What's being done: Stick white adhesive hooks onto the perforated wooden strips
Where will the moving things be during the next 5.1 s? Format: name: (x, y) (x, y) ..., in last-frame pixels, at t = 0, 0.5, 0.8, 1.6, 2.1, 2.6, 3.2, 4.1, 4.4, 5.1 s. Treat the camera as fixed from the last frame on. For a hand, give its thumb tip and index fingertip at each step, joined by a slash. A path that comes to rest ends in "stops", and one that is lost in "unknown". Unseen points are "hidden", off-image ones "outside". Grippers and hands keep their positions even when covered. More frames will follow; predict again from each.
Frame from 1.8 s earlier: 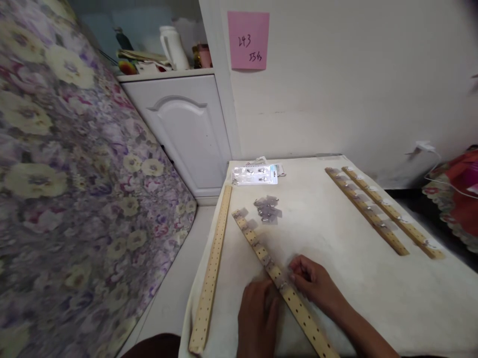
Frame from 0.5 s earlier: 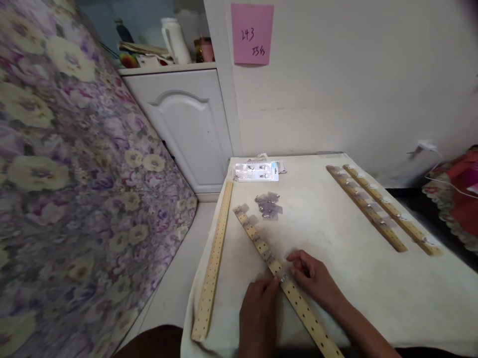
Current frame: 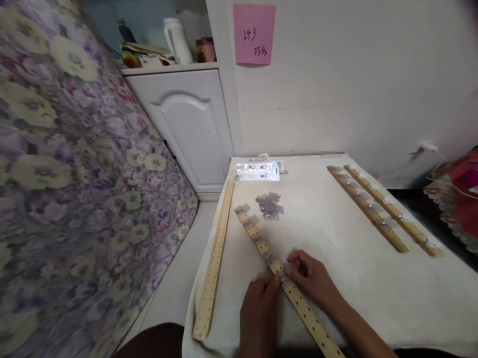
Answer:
perforated wooden strip with hooks: (279, 274) (279, 274) (279, 274) (279, 274) (279, 274) (279, 274) (280, 275) (277, 259) stops
translucent adhesive hook: (286, 271) (286, 273) (286, 275) (287, 275) (287, 275) (277, 254) stops
left hand: (273, 294)/(280, 279) (272, 291)/(281, 281) (269, 294)/(280, 278) (270, 296)/(281, 278) (272, 293)/(281, 280) (270, 295)/(282, 281) (267, 288)/(273, 277) (264, 285)/(269, 275) (263, 283)/(268, 274) (261, 272)/(266, 268)
right hand: (289, 271)/(289, 266) (288, 272)/(288, 266) (289, 270)/(287, 265) (291, 273)/(289, 270) (289, 273)/(290, 270) (295, 268)/(292, 259) (304, 325)/(305, 308) (293, 292)/(295, 288) (287, 289)/(291, 285) (282, 214)/(281, 208)

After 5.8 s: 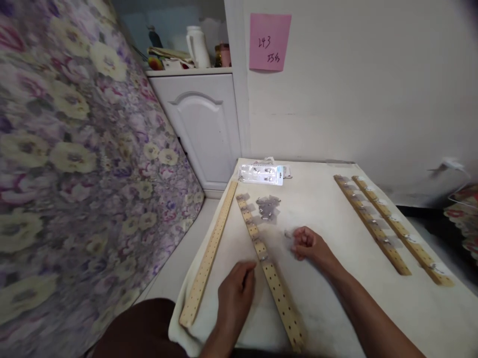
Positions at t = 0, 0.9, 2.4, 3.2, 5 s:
translucent adhesive hook: (290, 239) (279, 277) stops
left hand: (252, 273)/(258, 268) (266, 298)/(271, 282) (264, 300)/(273, 284) (266, 298)/(275, 283) (261, 299)/(268, 286)
right hand: (291, 247)/(295, 238) (288, 287)/(280, 273) (290, 290)/(281, 276) (281, 277)/(283, 273) (290, 207)/(291, 209)

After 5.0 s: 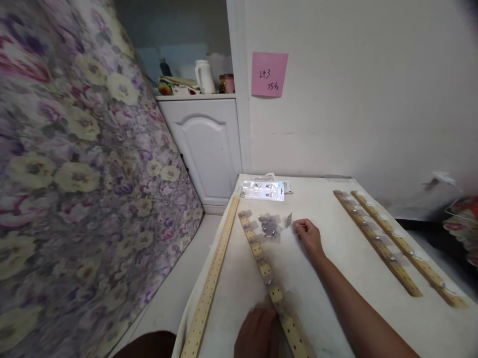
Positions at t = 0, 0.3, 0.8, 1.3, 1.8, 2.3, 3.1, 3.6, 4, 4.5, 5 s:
translucent adhesive hook: (288, 222) (337, 280) hidden hidden hidden hidden hidden hidden outside outside outside
left hand: (271, 329)/(277, 314) (274, 328)/(280, 320) outside/(304, 316) outside/(311, 348) outside/(301, 348) outside/(295, 346) outside/(300, 344) outside/(301, 346) outside/(303, 355) outside/(304, 348) outside/(305, 349)
right hand: (295, 223)/(295, 226) (320, 258)/(314, 259) (337, 353)/outside (325, 352)/(324, 344) outside (317, 349)/(312, 340) (319, 336)/(308, 328) stops

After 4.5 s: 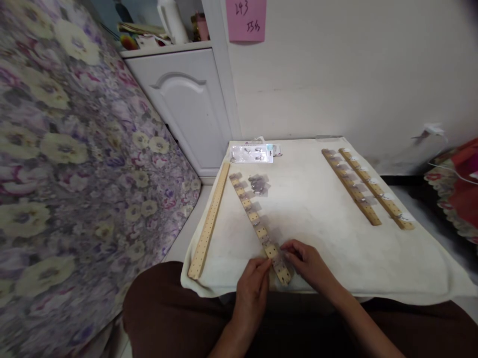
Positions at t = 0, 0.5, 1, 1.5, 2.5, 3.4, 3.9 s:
perforated wooden strip with hooks: (258, 227) (258, 227) (258, 227) (258, 227) (258, 225) (267, 223) (266, 224)
translucent adhesive hook: (280, 260) (278, 257) (270, 252) (272, 266) (335, 334) stops
right hand: (287, 255)/(281, 252) (287, 253)/(282, 252) (280, 256)/(282, 253) (279, 257)/(282, 251) (289, 284)/(292, 280) (305, 270)/(306, 271) (304, 274)/(300, 269)

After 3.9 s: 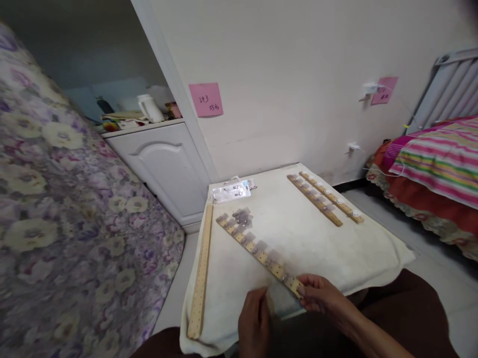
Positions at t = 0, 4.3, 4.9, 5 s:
perforated wooden strip with hooks: (258, 254) (301, 204) stops
left hand: (265, 301)/(270, 294) (267, 301)/(269, 293) (203, 302)/(195, 291) (203, 300)/(197, 294)
right hand: (297, 287)/(295, 286) (327, 239)/(327, 234) (322, 252)/(321, 246) (322, 252)/(321, 247)

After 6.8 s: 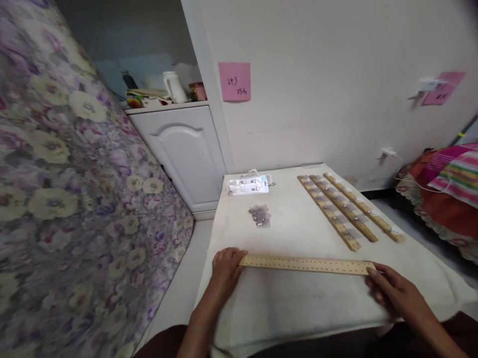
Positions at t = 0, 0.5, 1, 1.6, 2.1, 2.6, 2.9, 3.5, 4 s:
bare perforated wooden strip: (305, 265) (292, 265) (288, 262) (294, 258) (294, 262) (294, 262) (294, 262) (298, 262) (309, 231)
left hand: (241, 265)/(248, 254) (223, 266)/(220, 248) (224, 260)/(223, 248) (228, 259)/(226, 247) (225, 261)/(225, 249) (223, 259)/(224, 249) (223, 261)/(226, 249) (215, 259)/(210, 244) (228, 261)/(234, 260)
right hand: (368, 269)/(365, 266) (361, 271)/(363, 267) (366, 271)/(364, 265) (371, 269)/(367, 261) (288, 235)/(287, 236) (264, 221)/(266, 224) (266, 222)/(270, 227) (288, 265)/(288, 260) (307, 227)/(302, 224)

